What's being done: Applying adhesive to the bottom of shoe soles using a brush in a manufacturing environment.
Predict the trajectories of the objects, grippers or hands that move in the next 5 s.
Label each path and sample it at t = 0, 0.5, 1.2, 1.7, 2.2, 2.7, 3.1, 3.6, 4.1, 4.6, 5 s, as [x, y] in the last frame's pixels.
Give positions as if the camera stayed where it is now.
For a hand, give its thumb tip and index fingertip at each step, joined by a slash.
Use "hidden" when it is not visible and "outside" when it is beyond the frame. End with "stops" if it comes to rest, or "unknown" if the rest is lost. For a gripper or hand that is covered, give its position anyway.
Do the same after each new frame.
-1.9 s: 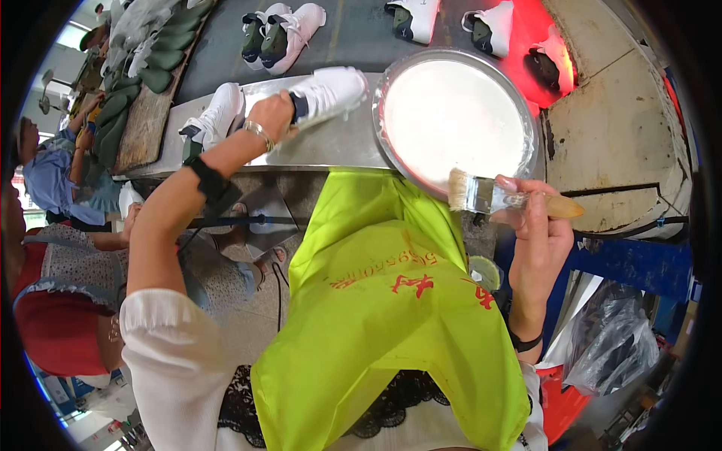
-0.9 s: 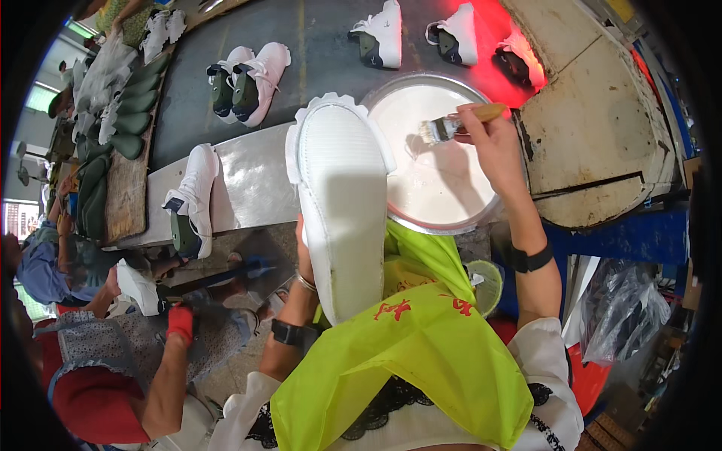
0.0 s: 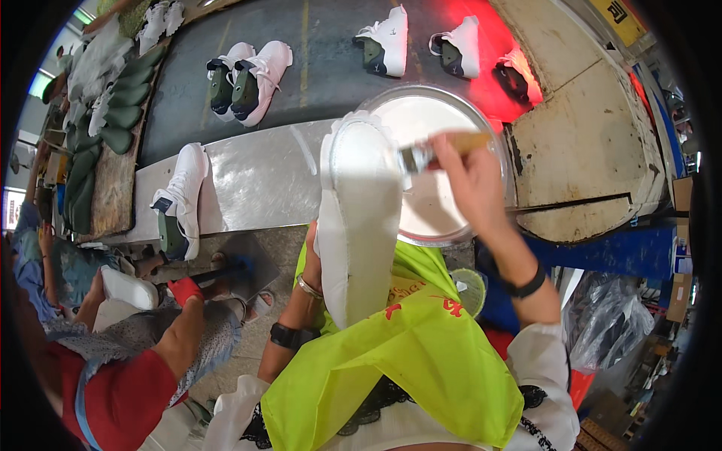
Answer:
wooden-handled glue brush: [438, 150] [432, 153] [387, 213] [393, 164] [390, 137] [435, 158] [429, 137] [431, 167] [424, 173] [425, 164] [507, 158]
white sneaker with dark heel: [359, 220] [337, 220] [350, 220] [355, 219] [362, 219] [344, 213] [341, 217] [344, 214] [332, 212] [313, 149] [355, 46]
left hand: [310, 216]/[351, 209] [289, 221]/[321, 211] [303, 218]/[341, 209] [309, 215]/[343, 210] [314, 213]/[347, 213] [295, 215]/[332, 205] [293, 218]/[329, 210] [298, 215]/[332, 208] [286, 214]/[324, 202] [268, 149]/[306, 142] [333, 30]/[348, 41]
right hand: [438, 143]/[430, 144] [431, 153]/[433, 152] [390, 230]/[383, 212] [394, 144]/[390, 162] [387, 122]/[391, 137] [440, 146]/[436, 148] [430, 141]/[428, 130] [428, 162]/[423, 158] [417, 172]/[414, 165] [427, 173]/[420, 159] [514, 164]/[511, 155]

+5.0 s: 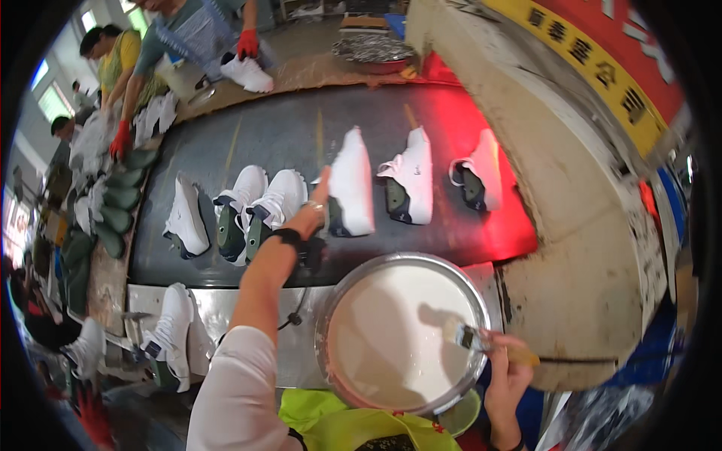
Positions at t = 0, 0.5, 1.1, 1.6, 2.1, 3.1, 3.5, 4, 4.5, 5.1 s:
wooden-handled glue brush: [490, 343] [467, 327] [483, 326] [479, 318] [459, 344] [392, 350] [405, 307] [369, 378] [370, 343] [357, 331]
white sneaker with dark heel: [350, 186] [381, 189] stops
white sneaker with dark heel: [276, 206] [285, 205] [231, 201] [233, 192] [219, 256] [329, 377] [337, 379] [324, 379] [339, 383] [337, 385]
white sneaker with dark heel: [238, 210] [238, 210] [205, 190] [213, 214] stops
left hand: [327, 164]/[345, 172] [311, 216]/[288, 181] [237, 204]/[210, 188] [251, 194]/[229, 204] [203, 264]/[230, 260] [300, 376]/[325, 369] [303, 378]/[327, 373] [302, 367]/[329, 365] [313, 374]/[337, 369] [304, 376]/[330, 372]
right hand: [496, 348]/[494, 339] [487, 326]/[478, 316] [504, 324]/[498, 317] [500, 316]/[495, 307] [478, 340]/[469, 333] [405, 350]/[399, 339] [405, 304]/[400, 302] [364, 382]/[357, 371] [378, 325]/[376, 322] [357, 326]/[360, 323]

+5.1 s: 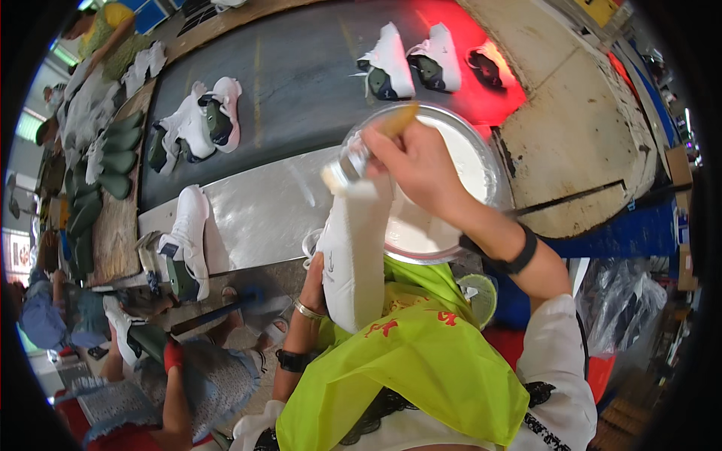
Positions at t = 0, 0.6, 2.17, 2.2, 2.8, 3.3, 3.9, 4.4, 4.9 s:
wooden-handled glue brush: [368, 150] [377, 133] [385, 162] [392, 158] [466, 143] [448, 146] [429, 149] [424, 150] [388, 120]
white sneaker with dark heel: [357, 237] [330, 235] [287, 220] [282, 208] [345, 63] [362, 64] stops
white sneaker with dark heel: [223, 113] [223, 113] [223, 113] [223, 113] [223, 113] [240, 90] [239, 180] [349, 242] [359, 236]
left hand: [320, 249]/[346, 244] [304, 243]/[327, 230] [257, 242]/[282, 227] [259, 234]/[285, 219] [337, 64]/[320, 82] [262, 90]/[232, 104] [211, 189]/[233, 164] [313, 253]/[335, 246] [323, 243]/[347, 234]
right hand: [368, 138]/[369, 146] [380, 137]/[375, 131] [389, 153]/[380, 160] [400, 143]/[389, 147] [486, 133]/[473, 134] [466, 131]/[452, 134] [430, 144]/[427, 141] [427, 144]/[423, 140] [393, 106]/[386, 111]

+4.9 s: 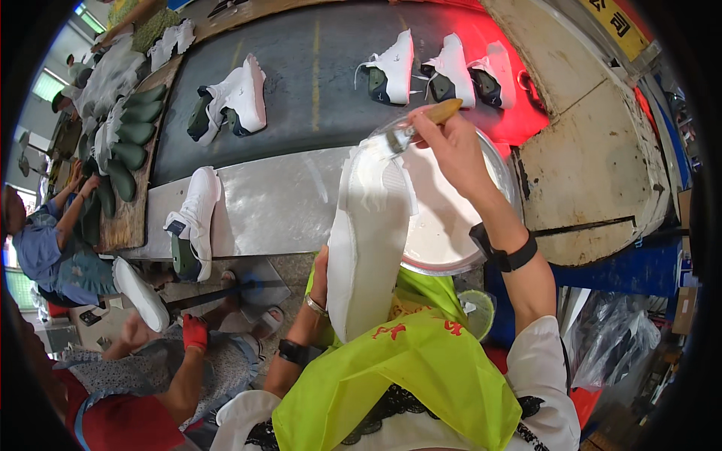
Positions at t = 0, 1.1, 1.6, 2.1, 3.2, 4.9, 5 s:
wooden-handled glue brush: [413, 129] [400, 200] [386, 178] [426, 177] [430, 167] [455, 160] [448, 159]
white sneaker with dark heel: [368, 239] [362, 233] [360, 230] [356, 231] [345, 190] [386, 67] [386, 67]
white sneaker with dark heel: [246, 97] [246, 97] [246, 97] [246, 97] [246, 97] [265, 129] [274, 175]
left hand: [331, 241]/[356, 236] [324, 229]/[356, 226] [321, 227]/[349, 221] [315, 231]/[344, 228] [294, 193]/[327, 186] [260, 164]/[270, 179] [254, 249]/[268, 255]
right hand: [419, 116]/[411, 119] [396, 201]/[395, 195] [388, 163]/[386, 171] [427, 169]/[427, 172] [435, 154]/[428, 175] [457, 155]/[454, 153] [446, 153]/[445, 150]

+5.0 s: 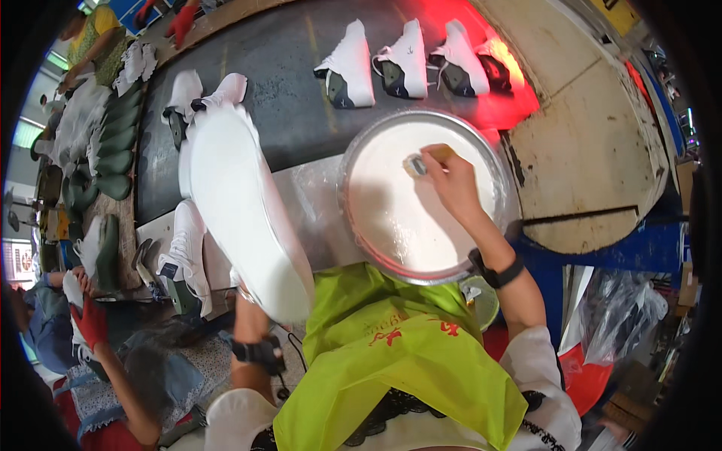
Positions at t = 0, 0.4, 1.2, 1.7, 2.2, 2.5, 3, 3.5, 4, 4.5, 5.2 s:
wooden-handled glue brush: [426, 160] [427, 164] [410, 212] [368, 266] [359, 203] [375, 153] [376, 114] [368, 192] [374, 184] [367, 136] [418, 117]
white sneaker with dark heel: [246, 212] [316, 277] [340, 269] [337, 266] [346, 256] [345, 257] [355, 257] [323, 257] [307, 251] [300, 253] [283, 153]
left hand: [246, 281]/[262, 282] [312, 283]/[336, 276] [312, 258]/[345, 251] [310, 252]/[345, 240] [312, 251]/[343, 246] [307, 256]/[339, 249] [308, 256]/[336, 258] [290, 256]/[329, 245] [280, 254]/[314, 243] [279, 254]/[310, 242] [251, 150]/[289, 144]
right hand: [423, 154]/[421, 150] [424, 156]/[422, 153] [407, 204]/[401, 201] [373, 261]/[364, 243] [358, 179]/[360, 177] [371, 141]/[372, 143] [368, 117]/[374, 117] [363, 212]/[355, 202] [373, 184]/[364, 174] [365, 147]/[357, 142] [419, 97]/[412, 105]

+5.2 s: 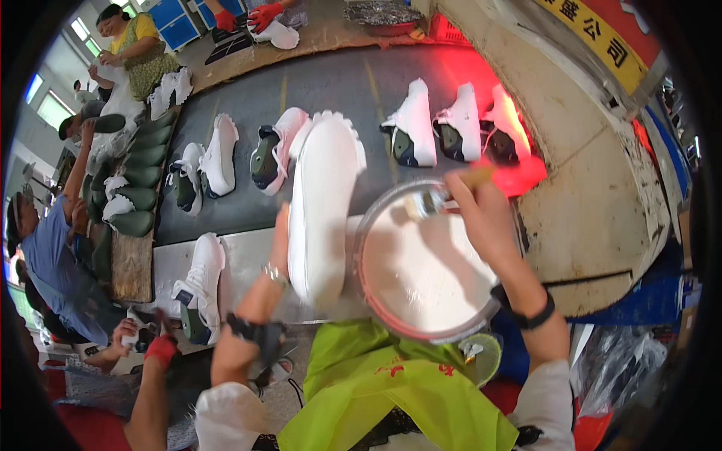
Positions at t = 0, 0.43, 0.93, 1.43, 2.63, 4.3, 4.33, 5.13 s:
wooden-handled glue brush: [447, 195] [466, 213] [478, 226] [446, 232] [404, 216] [451, 240] [455, 242] [398, 297]
white sneaker with dark heel: [323, 209] [356, 134] [372, 137] stops
white sneaker with dark heel: [278, 149] [278, 149] [281, 135] [253, 263] [365, 313] [350, 318] [352, 317] [360, 314]
left hand: [290, 197]/[325, 198] [342, 114]/[333, 133] [287, 132]/[259, 143] [234, 241]/[255, 224] [328, 307]/[353, 301] [304, 316]/[341, 309] [306, 315]/[343, 308] [317, 310]/[340, 306]
right hand: [450, 178]/[443, 182] [477, 199]/[467, 205] [492, 211]/[481, 215] [451, 228]/[448, 227] [405, 215]/[400, 216] [455, 235]/[452, 232] [454, 237]/[452, 233] [396, 294]/[392, 290]

